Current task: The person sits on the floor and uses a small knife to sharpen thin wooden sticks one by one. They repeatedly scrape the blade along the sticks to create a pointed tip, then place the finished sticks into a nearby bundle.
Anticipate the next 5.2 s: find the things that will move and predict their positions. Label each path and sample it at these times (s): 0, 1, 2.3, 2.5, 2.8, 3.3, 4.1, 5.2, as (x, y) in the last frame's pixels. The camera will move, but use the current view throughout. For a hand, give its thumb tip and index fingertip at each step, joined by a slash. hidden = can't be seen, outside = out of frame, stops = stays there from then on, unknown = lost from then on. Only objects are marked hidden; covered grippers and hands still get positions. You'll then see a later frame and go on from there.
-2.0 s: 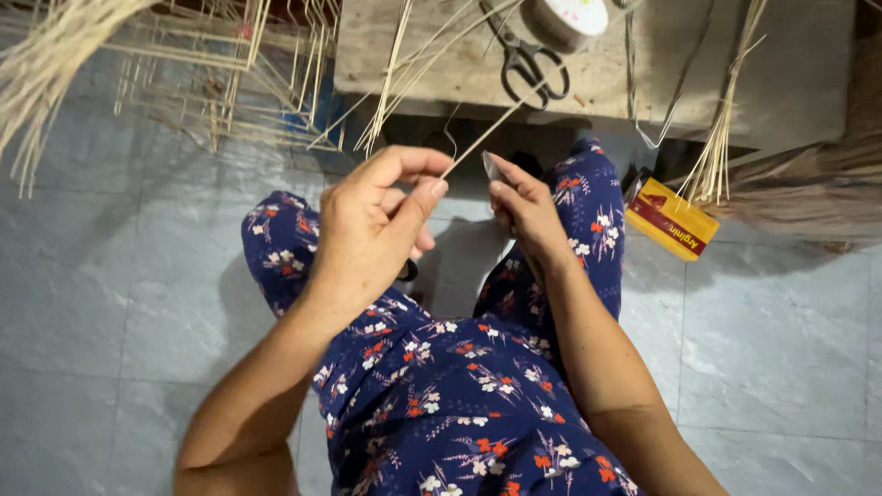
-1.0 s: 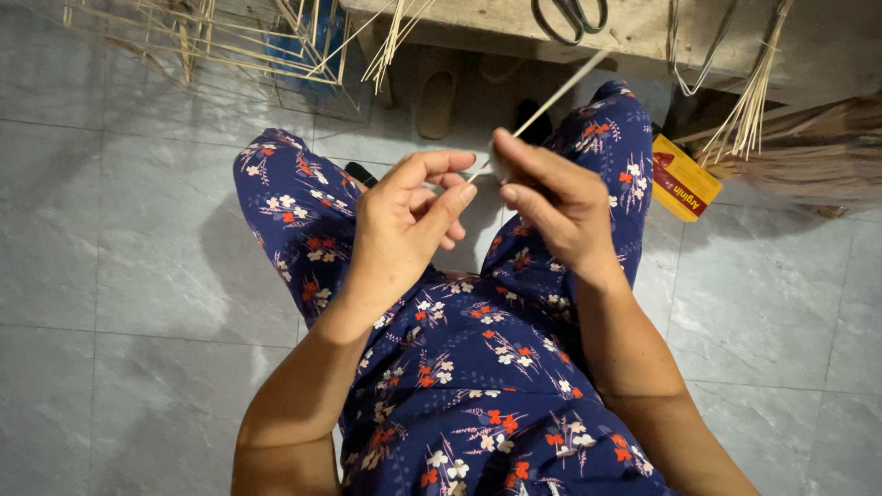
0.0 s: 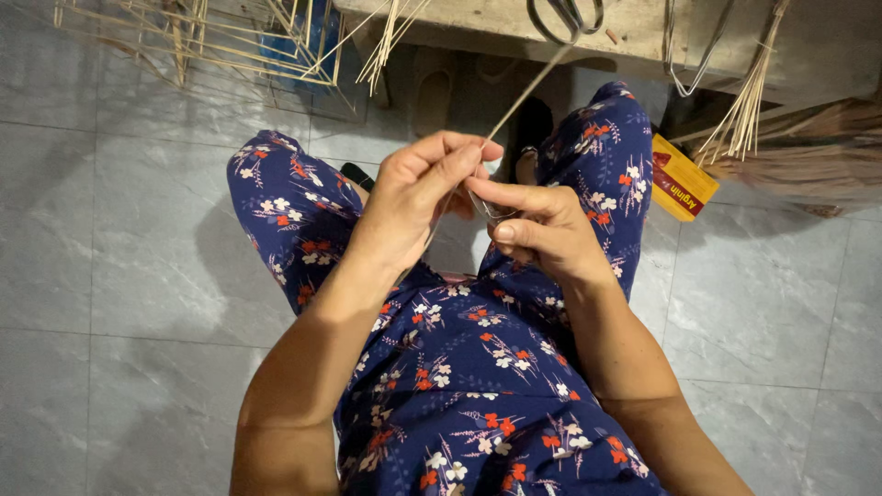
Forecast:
thin wooden stick: (485, 143) (338, 109) (401, 182) (318, 151) (472, 184) (461, 199) (467, 183) (471, 178)
small knife with wooden handle: (496, 216) (571, 169) (655, 184) (649, 186) (543, 238) (623, 193) (613, 184) (574, 203)
left hand: (469, 149)/(494, 152) outside/(321, 13) (281, 224)/(292, 208) (244, 212)/(251, 195) (431, 207)/(440, 201) (392, 237)/(402, 233) (402, 225)/(411, 220) (427, 210)/(432, 206)
right hand: (498, 230)/(479, 184) (560, 159)/(549, 122) (690, 143)/(655, 99) (680, 140)/(644, 99) (538, 202)/(504, 147) (646, 136)/(590, 107) (633, 132)/(593, 95) (572, 143)/(535, 123)

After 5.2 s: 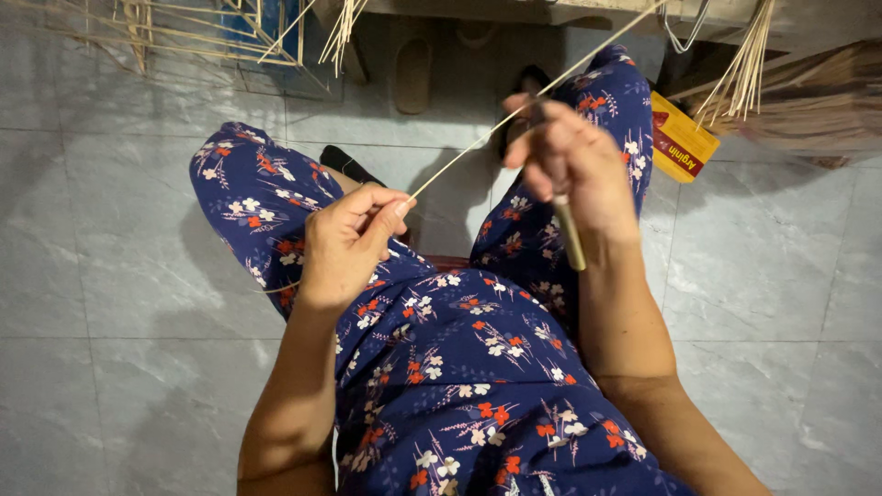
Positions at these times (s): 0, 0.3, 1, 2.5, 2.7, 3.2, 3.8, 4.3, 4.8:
thin wooden stick: (448, 167) (447, 163) (435, 173) (442, 168) (452, 163) (452, 164) (454, 160) (496, 125) (456, 148)
small knife with wooden handle: (557, 186) (521, 220) (498, 226) (497, 210) (537, 184) (536, 180) (533, 201) (504, 226) (515, 214)
left hand: (405, 203)/(410, 199) (413, 196)/(420, 191) (414, 196)/(419, 187) (427, 186)/(430, 174) (415, 192)/(417, 183) (418, 191)/(422, 186) (426, 184)/(431, 179) (425, 179)/(427, 175) (426, 177)/(429, 170)
right hand: (550, 123)/(511, 103) (503, 166)/(473, 134) (476, 173)/(446, 149) (489, 164)/(459, 133) (519, 141)/(489, 109) (521, 134)/(489, 108) (513, 147)/(484, 119) (482, 175)/(456, 141) (498, 154)/(469, 123)

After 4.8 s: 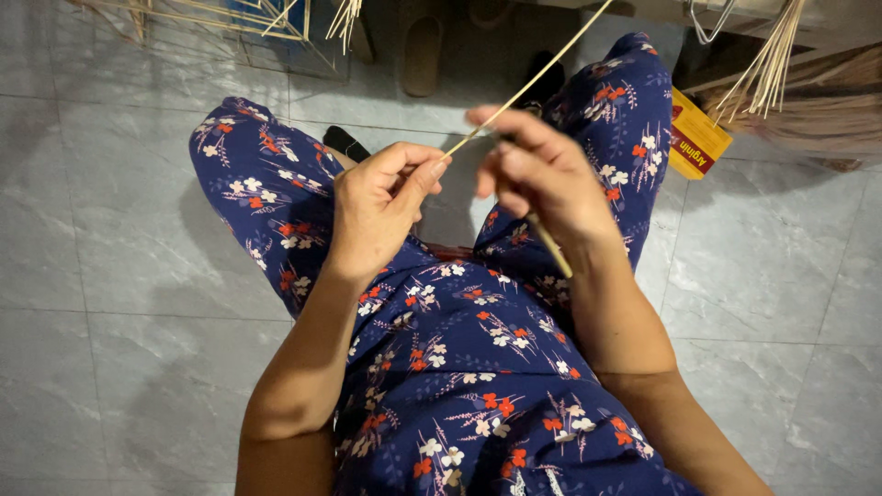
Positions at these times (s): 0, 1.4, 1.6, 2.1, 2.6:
thin wooden stick: (471, 136) (473, 141) (459, 143) (455, 142) (452, 142)
small knife with wooden handle: (528, 209) (501, 220) (526, 210) (522, 208) (509, 215)
left hand: (438, 165)/(442, 158) (423, 175)/(425, 166) (419, 177)/(421, 171) (403, 181)/(406, 174) (391, 188)/(401, 196)
right hand: (516, 145)/(487, 112) (478, 170)/(453, 135) (502, 148)/(477, 118) (503, 147)/(478, 117) (488, 157)/(464, 120)

